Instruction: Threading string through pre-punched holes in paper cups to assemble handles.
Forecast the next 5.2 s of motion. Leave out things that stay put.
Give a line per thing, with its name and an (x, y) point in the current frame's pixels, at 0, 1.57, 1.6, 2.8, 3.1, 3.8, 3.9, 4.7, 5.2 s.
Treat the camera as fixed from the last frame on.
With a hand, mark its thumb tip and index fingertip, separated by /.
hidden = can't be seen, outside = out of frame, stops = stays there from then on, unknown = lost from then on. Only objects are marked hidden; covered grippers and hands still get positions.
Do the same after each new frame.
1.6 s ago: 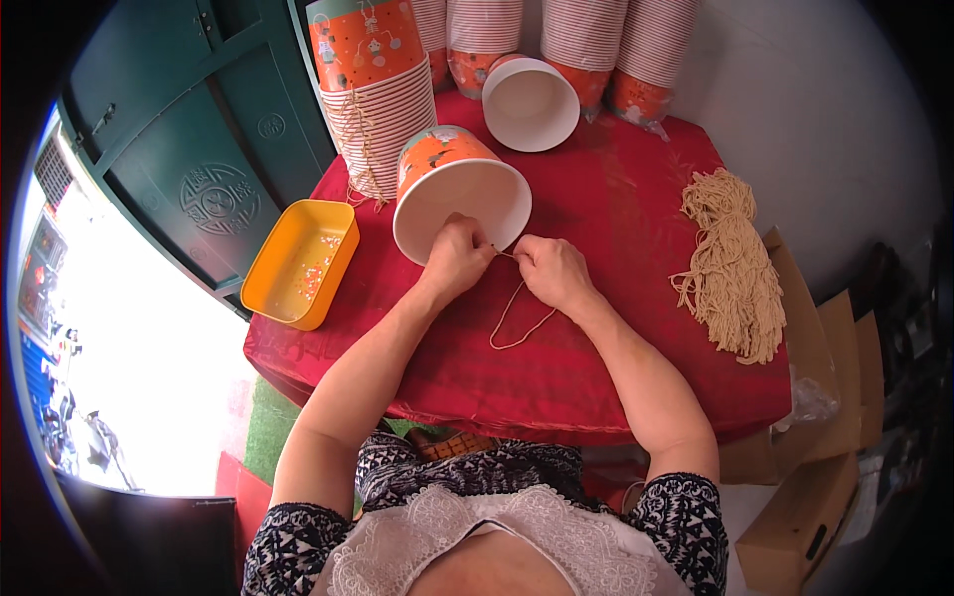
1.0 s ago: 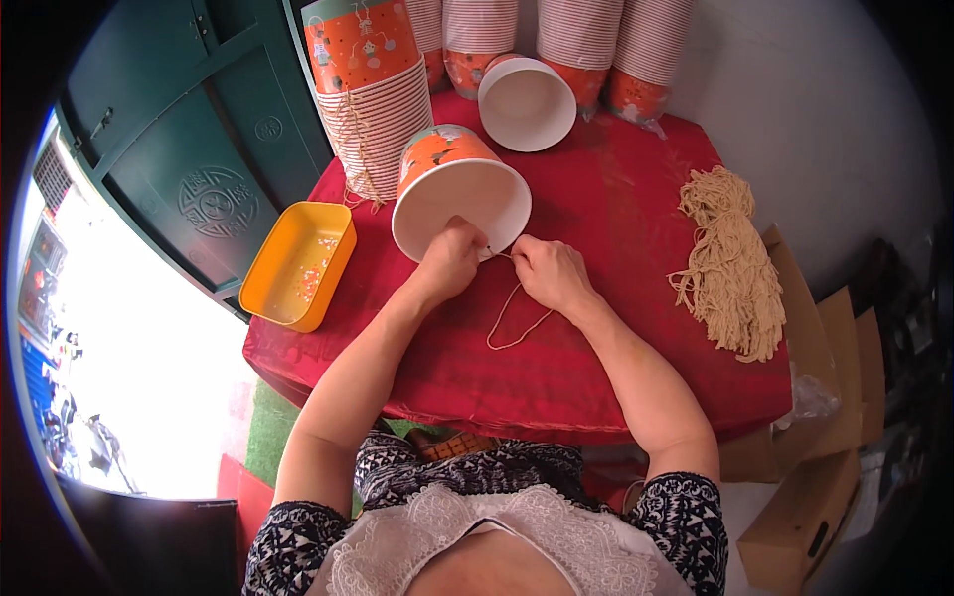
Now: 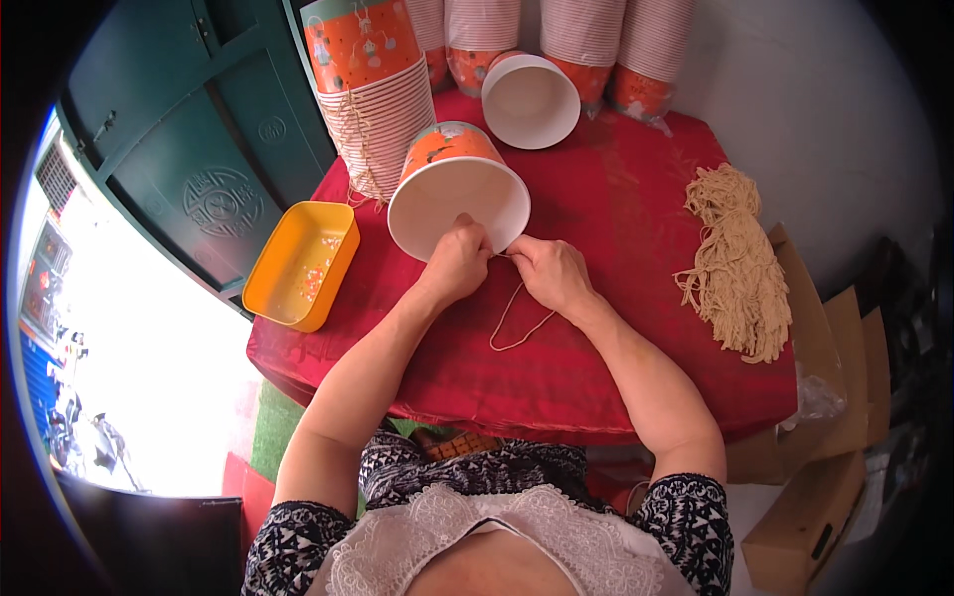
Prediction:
orange paper cup: (456, 188) (448, 213) (448, 212) (492, 158) (467, 165) (507, 186) (502, 190) (450, 207) (461, 197)
piece of beige string: (502, 317) (492, 310) (493, 310) (526, 219) (523, 222) (539, 269) (540, 269) (559, 240) (546, 243)
left hand: (483, 250)/(484, 248) (440, 159)/(433, 161) (432, 161)/(424, 164) (443, 188)/(446, 161) (422, 199)/(411, 166) (519, 278)/(513, 266) (514, 276)/(511, 263) (495, 261)/(484, 264) (541, 268)/(546, 265)
right hand: (515, 254)/(512, 252) (502, 259)/(502, 257) (502, 258)/(503, 256) (522, 237)/(528, 239) (518, 247)/(522, 251) (552, 222)/(547, 244) (551, 224)/(547, 247) (611, 186)/(568, 196) (607, 188)/(560, 201)

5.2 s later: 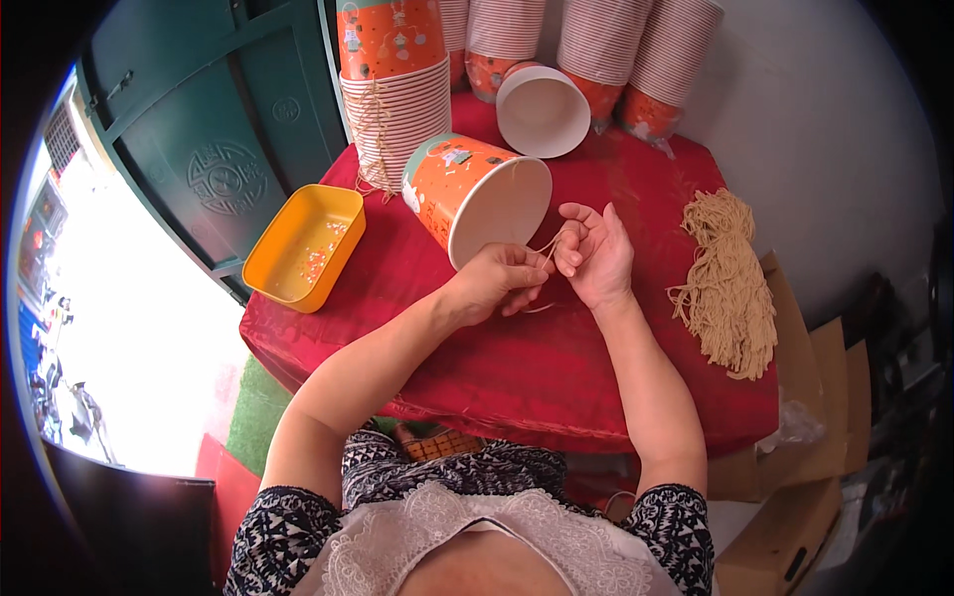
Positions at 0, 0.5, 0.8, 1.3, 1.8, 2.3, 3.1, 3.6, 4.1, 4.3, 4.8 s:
orange paper cup: (474, 195) (489, 192) (489, 190) (492, 184) (505, 189) (475, 184) (496, 207) (484, 216) stops
piece of beige string: (552, 247) (548, 260) (516, 237) (520, 244) (547, 264) (563, 252) (598, 190) (545, 215) (520, 232) stops
left hand: (544, 271)/(549, 269) (524, 256)/(521, 265) (525, 260)/(524, 268) (512, 254)/(510, 254) (479, 259)/(482, 238) (430, 232)/(442, 209) (466, 225)/(467, 218) (473, 246)/(486, 235) (466, 203)/(480, 204) (474, 205)/(485, 208) (477, 209)/(489, 214)
right hand: (613, 201)/(568, 209) (591, 217)/(589, 211) (535, 242)/(530, 233) (530, 251)/(533, 252) (572, 222)/(569, 226) (611, 201)/(608, 204) (651, 186)/(644, 185) (568, 240)/(570, 241) (536, 265)/(543, 272) stops

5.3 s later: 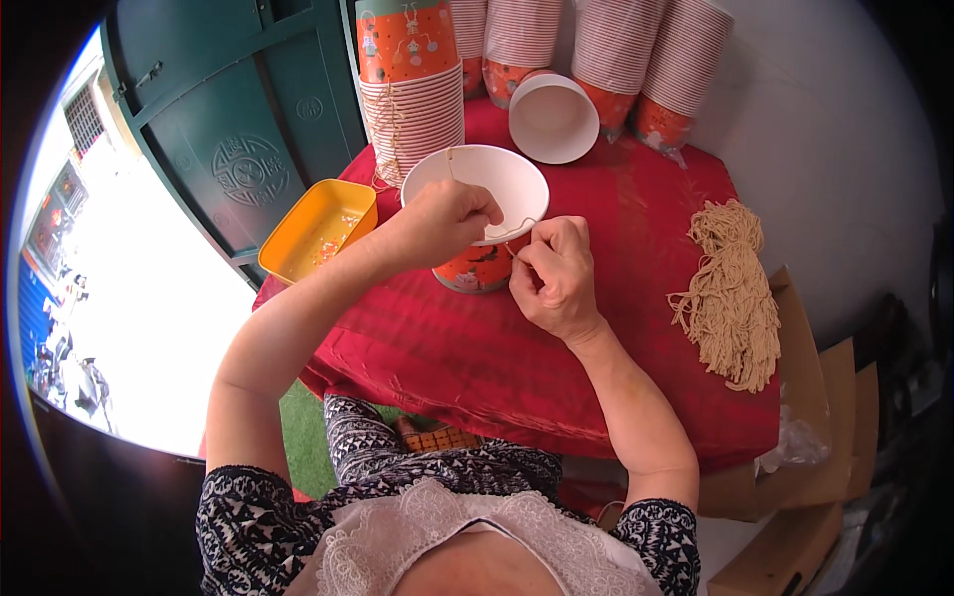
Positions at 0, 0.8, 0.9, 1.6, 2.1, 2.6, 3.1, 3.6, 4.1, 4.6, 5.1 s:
orange paper cup: (481, 215) (463, 202) (462, 202) (484, 172) (461, 208) (478, 208) (477, 206) (477, 206) (475, 206) stops
piece of beige string: (520, 226) (517, 229) (517, 229) (475, 188) (456, 229) (466, 229) (464, 229) (462, 232) (475, 289) (470, 293) (465, 290)
left hand: (480, 220)/(493, 220) (492, 255)/(502, 253) (494, 253)/(498, 253) (503, 259)/(500, 249) (490, 269)/(486, 264) (496, 269)/(495, 271) (501, 263)/(499, 275) (507, 280)/(508, 274) (506, 270)/(503, 270) stops
right hand: (524, 260)/(531, 265) (520, 259)/(527, 262) (521, 256)/(532, 261) (527, 256)/(532, 263) (520, 262)/(519, 261) (525, 274)/(517, 260) (528, 272)/(520, 260) (522, 265)/(507, 253) (526, 254)/(523, 247) (519, 264)/(518, 255) (514, 271)/(518, 270)

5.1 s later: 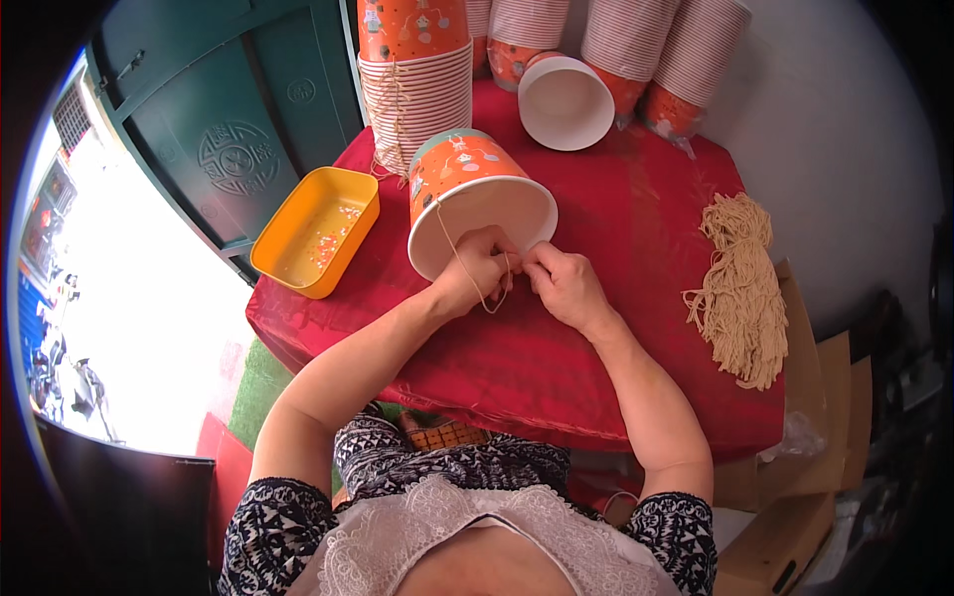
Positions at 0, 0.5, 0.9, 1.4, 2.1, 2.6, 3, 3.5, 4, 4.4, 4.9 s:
piece of beige string: (475, 286) (474, 292) (476, 290) (474, 288) (465, 290) (462, 287) (462, 278) (473, 274) (483, 272) stops
left hand: (519, 258)/(514, 260) (517, 267)/(513, 264) (509, 267)/(515, 260) (507, 258)/(507, 245) (513, 264)/(508, 255) (509, 260)/(504, 257) (500, 246)/(498, 246) (496, 239)/(490, 241) (518, 256)/(511, 265) (523, 263)/(520, 271) (521, 259)/(520, 269)
right hand: (527, 265)/(531, 264) (538, 247)/(539, 243) (527, 250)/(525, 248) (527, 251)/(521, 243) (530, 258)/(524, 253) (527, 272)/(530, 268) (527, 275)/(529, 273) (533, 275)/(533, 278) (534, 271)/(526, 268) stops

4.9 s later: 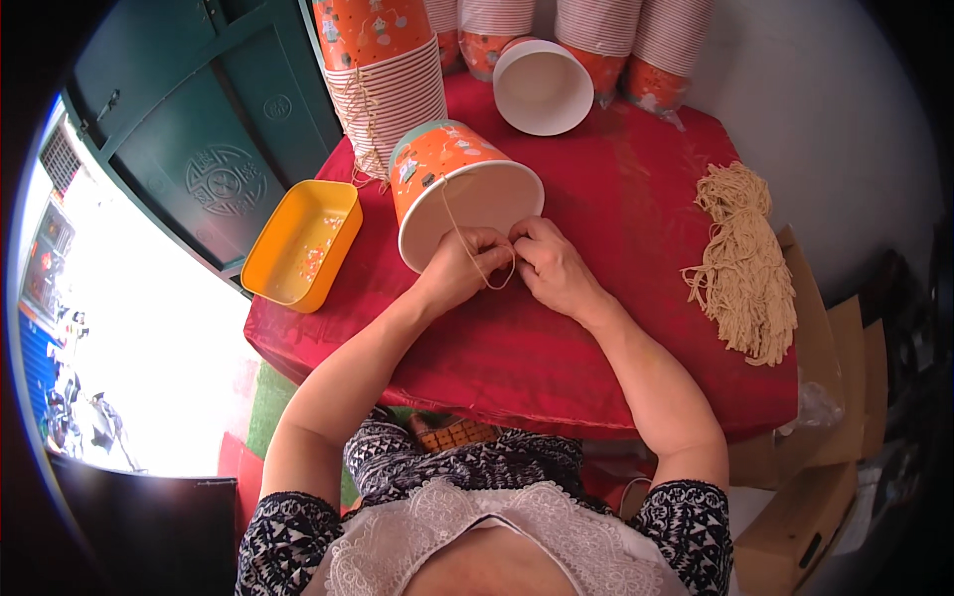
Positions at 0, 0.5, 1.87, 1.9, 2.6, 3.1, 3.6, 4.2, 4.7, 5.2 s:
left hand: (510, 252)/(511, 262) (502, 249)/(503, 251) (503, 255)/(502, 254) (504, 256)/(504, 255) (507, 250)/(506, 255) (504, 247)/(502, 253) (509, 245)/(506, 253) (504, 242)/(503, 250) (503, 241)/(506, 248) (489, 251)/(490, 247)
right hand: (524, 261)/(519, 253) (522, 259)/(513, 254) (529, 242)/(524, 237) (527, 246)/(522, 238) (519, 258)/(518, 239) (523, 248)/(522, 236) (516, 257)/(517, 238) (509, 252)/(518, 249) stops

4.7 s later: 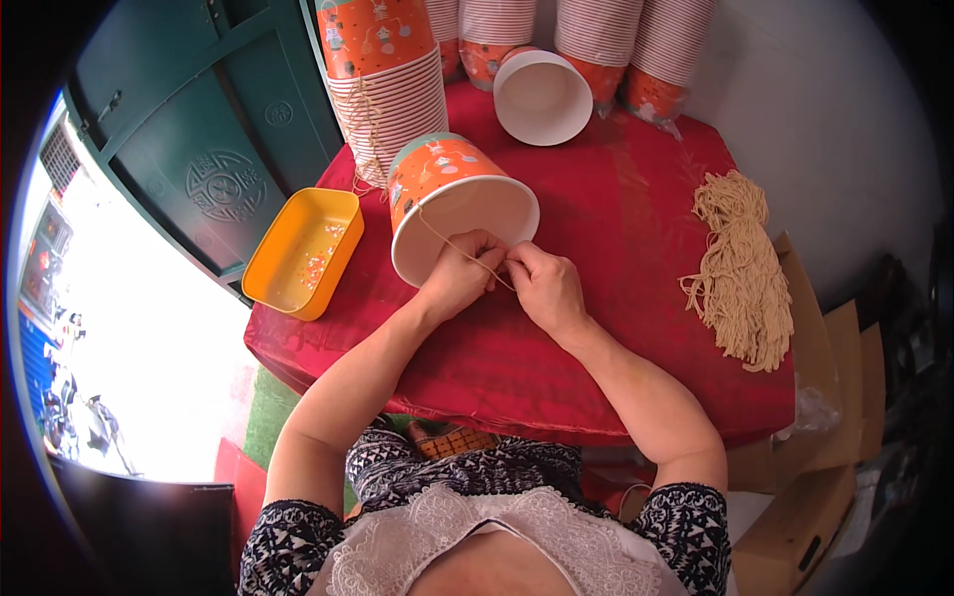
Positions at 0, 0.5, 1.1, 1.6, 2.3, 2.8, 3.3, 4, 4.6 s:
left hand: (503, 251)/(506, 257) (489, 260)/(490, 257) (493, 270)/(490, 266) (493, 266)/(491, 266) (492, 263)/(489, 258) (491, 269)/(492, 267) (496, 266)/(491, 266) (486, 272)/(482, 268) (481, 275)/(479, 269)

